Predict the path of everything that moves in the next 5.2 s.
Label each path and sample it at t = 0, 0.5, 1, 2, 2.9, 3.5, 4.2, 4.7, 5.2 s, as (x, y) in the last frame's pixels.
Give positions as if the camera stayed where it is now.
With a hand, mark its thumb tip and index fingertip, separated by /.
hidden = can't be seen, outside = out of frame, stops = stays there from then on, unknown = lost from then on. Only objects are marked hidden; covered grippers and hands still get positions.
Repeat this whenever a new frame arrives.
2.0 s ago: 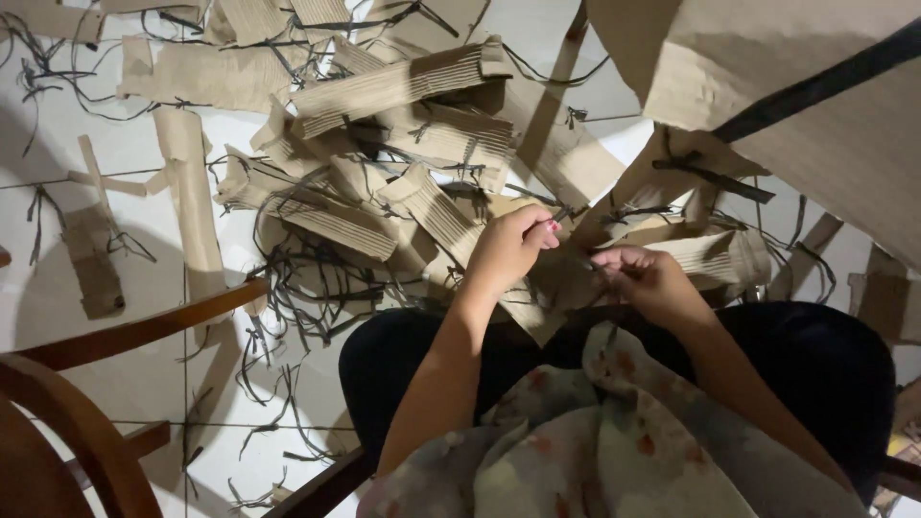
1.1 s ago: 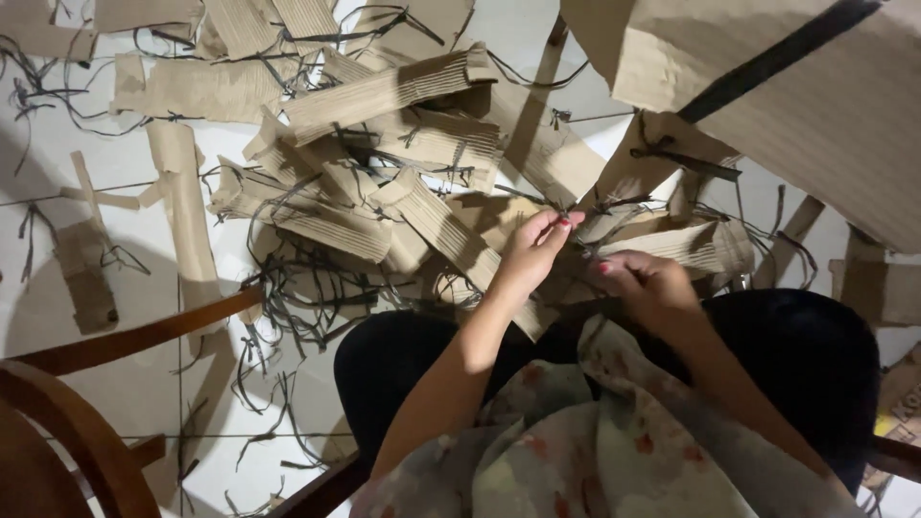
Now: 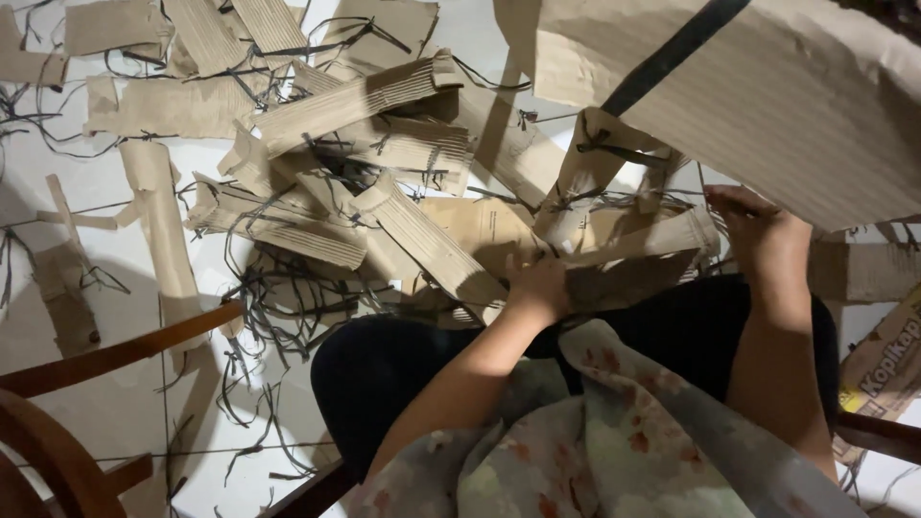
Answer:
black plastic string: (648, 197) (666, 190) (577, 195) (561, 227) (558, 240) (551, 251) (546, 242) stops
left hand: (576, 295)/(566, 287) (557, 294)/(557, 276) (525, 217)/(506, 189) (520, 241)/(525, 246) (545, 255)/(564, 252) (554, 252)/(558, 250) (541, 238)/(542, 232) (536, 231)/(518, 220) (542, 234)/(535, 234)
right hand: (722, 205)/(718, 195) (741, 195)/(726, 194) (634, 185)/(629, 188) (590, 221)/(588, 217) (563, 262)/(560, 254) (556, 255)/(560, 245) (557, 247)/(555, 249) (563, 253)/(559, 255) (567, 253)/(565, 250)

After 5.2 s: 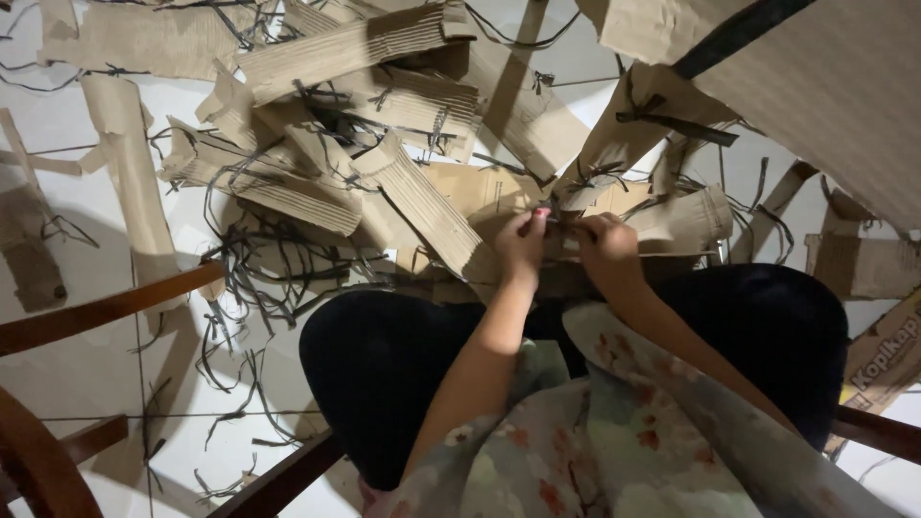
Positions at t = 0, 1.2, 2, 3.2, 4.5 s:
left hand: (549, 210)/(540, 210) (539, 196)/(549, 210) (541, 191)/(544, 192) (558, 230)/(554, 231) (562, 219)/(561, 217)
right hand: (575, 232)/(573, 229) (574, 243)/(569, 239) (591, 243)/(591, 237) (564, 226)/(554, 220) (569, 238)/(571, 236)

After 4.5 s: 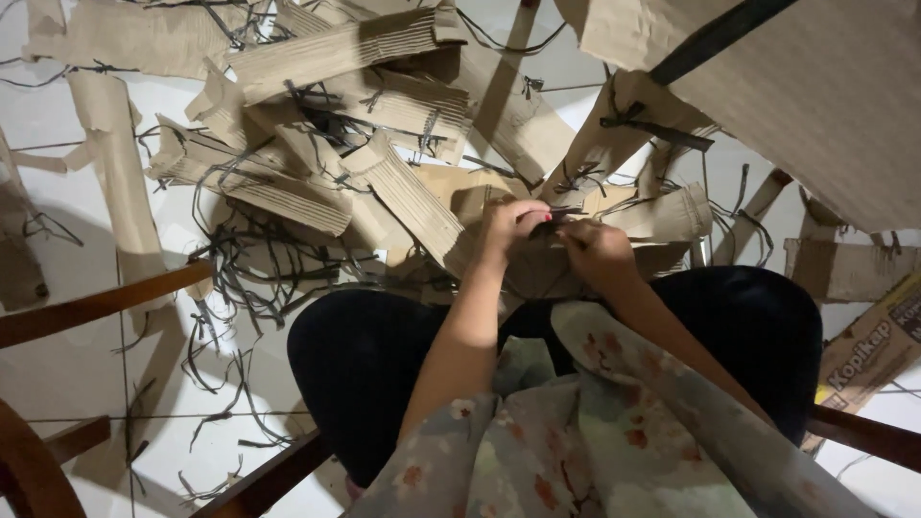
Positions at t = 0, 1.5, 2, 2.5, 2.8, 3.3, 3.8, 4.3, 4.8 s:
left hand: (552, 218)/(552, 216) (543, 224)/(521, 169) (545, 214)/(517, 170) (548, 209)/(519, 207) (550, 208)/(534, 197) (540, 206)/(531, 207) (525, 181)/(510, 178) (526, 271)/(539, 257) (559, 244)/(571, 225)
right hand: (560, 236)/(562, 234) (550, 221)/(547, 209) (551, 219)/(551, 214) (550, 222)/(551, 218) (551, 226)/(557, 223) (574, 224)/(577, 222) (590, 221)/(588, 210) (612, 248)/(603, 219) (603, 259)/(578, 247)

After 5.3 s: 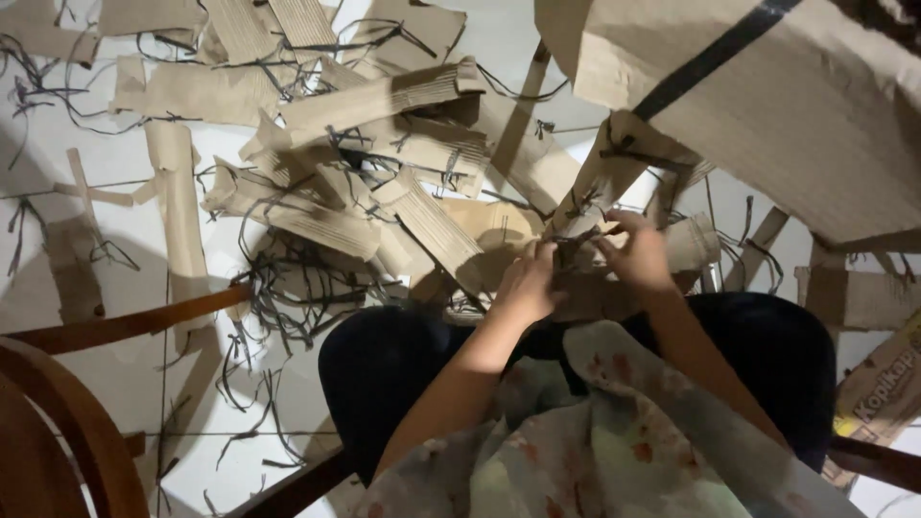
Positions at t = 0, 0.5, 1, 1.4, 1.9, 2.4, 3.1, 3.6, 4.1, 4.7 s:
cardboard-wrapped wooden chair: (734, 94) (752, 48) outside outside outside outside outside outside outside (648, 31)
left hand: (563, 298)/(550, 247) (599, 240)/(574, 215) (562, 204)/(537, 184) (545, 187)/(503, 157) (518, 183)/(484, 162) (504, 174)/(466, 159) (472, 160)/(422, 135) (525, 193)/(484, 147) (543, 287)/(544, 260) (531, 310)/(539, 289)
right hand: (600, 243)/(607, 218) (588, 242)/(595, 232) (546, 202)/(551, 203) (519, 190)/(525, 188) (569, 220)/(567, 218) (733, 200)/(762, 185) (647, 210)/(681, 205) (627, 215)/(654, 214) (621, 216)/(649, 210) (609, 225)/(639, 225)

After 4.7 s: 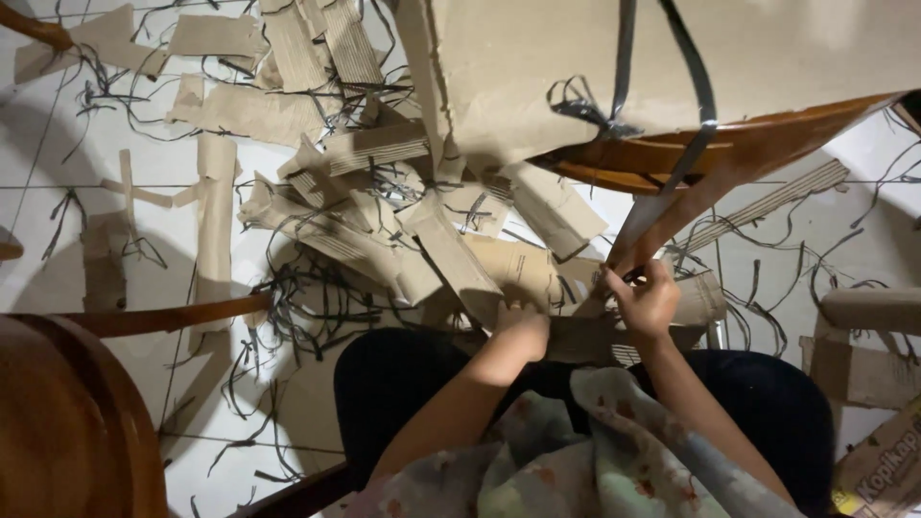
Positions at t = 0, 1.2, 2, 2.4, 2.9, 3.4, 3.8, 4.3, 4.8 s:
cardboard-wrapped wooden chair: (633, 101) (694, 43) stops
corrugated cardboard strip: (456, 259) (468, 265) (584, 286) (567, 335) (660, 251) (637, 239) (641, 241) (645, 234) (650, 230)
black plastic string: hidden hidden hidden hidden (570, 296) (607, 295) (637, 283) (730, 237) (752, 215)
left hand: (528, 344)/(536, 326) (501, 285)/(465, 242) (570, 347)/(575, 318) (535, 352)/(524, 337) (578, 311)/(583, 266) (580, 358)/(587, 335) (611, 292)/(592, 268) (614, 278)/(595, 232) (611, 283)/(603, 245)
right hand: (606, 270)/(634, 272) (536, 358)/(534, 343) (590, 353)/(602, 336) (566, 353)/(573, 340) (653, 277)/(654, 276) (634, 270)/(649, 255) (716, 247)/(718, 237) (785, 232)/(778, 221) (815, 233)/(804, 229)

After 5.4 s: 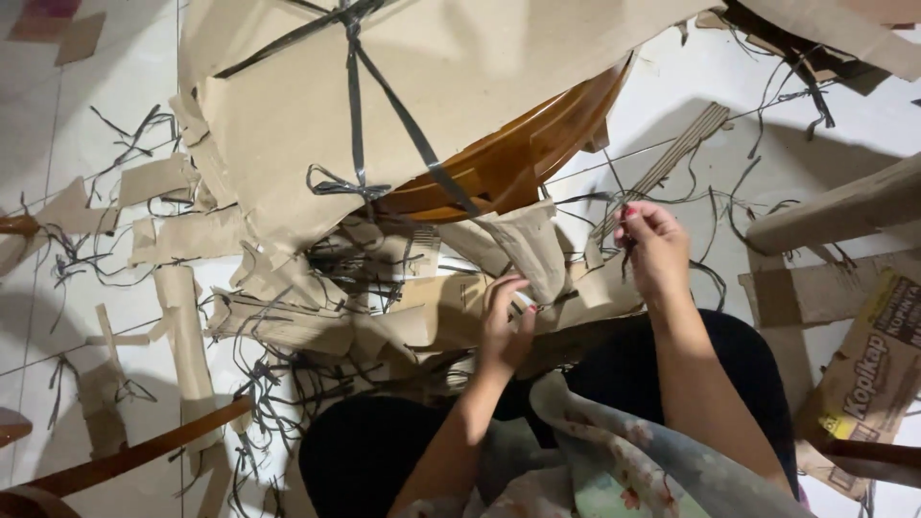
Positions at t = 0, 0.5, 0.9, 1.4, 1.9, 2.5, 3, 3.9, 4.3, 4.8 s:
corrugated cardboard strip: (531, 248) (531, 250) (548, 245) (541, 248) (533, 231) (525, 229) (534, 226) (519, 215) stops
black plastic string: (597, 201) (578, 213) (566, 251) (499, 259) (529, 259) (520, 266) (554, 259) (542, 243) (554, 233) (547, 232)
left hand: (533, 308)/(529, 282) (517, 296)/(506, 272) (538, 268)/(520, 239) (531, 258)/(507, 241) (531, 257)/(513, 256) (518, 271)/(523, 274) (539, 259)/(542, 259) (529, 240)/(525, 250) (536, 234)/(536, 235) (537, 233)/(532, 237)
right hand: (632, 211)/(628, 206) (604, 212)/(598, 215) (567, 234)/(561, 242) (571, 229)/(571, 245) (535, 256)/(572, 255) (514, 260)/(536, 264) (570, 272)/(572, 269) (580, 201)/(566, 202) (548, 219)/(540, 221) (571, 207)/(556, 214)

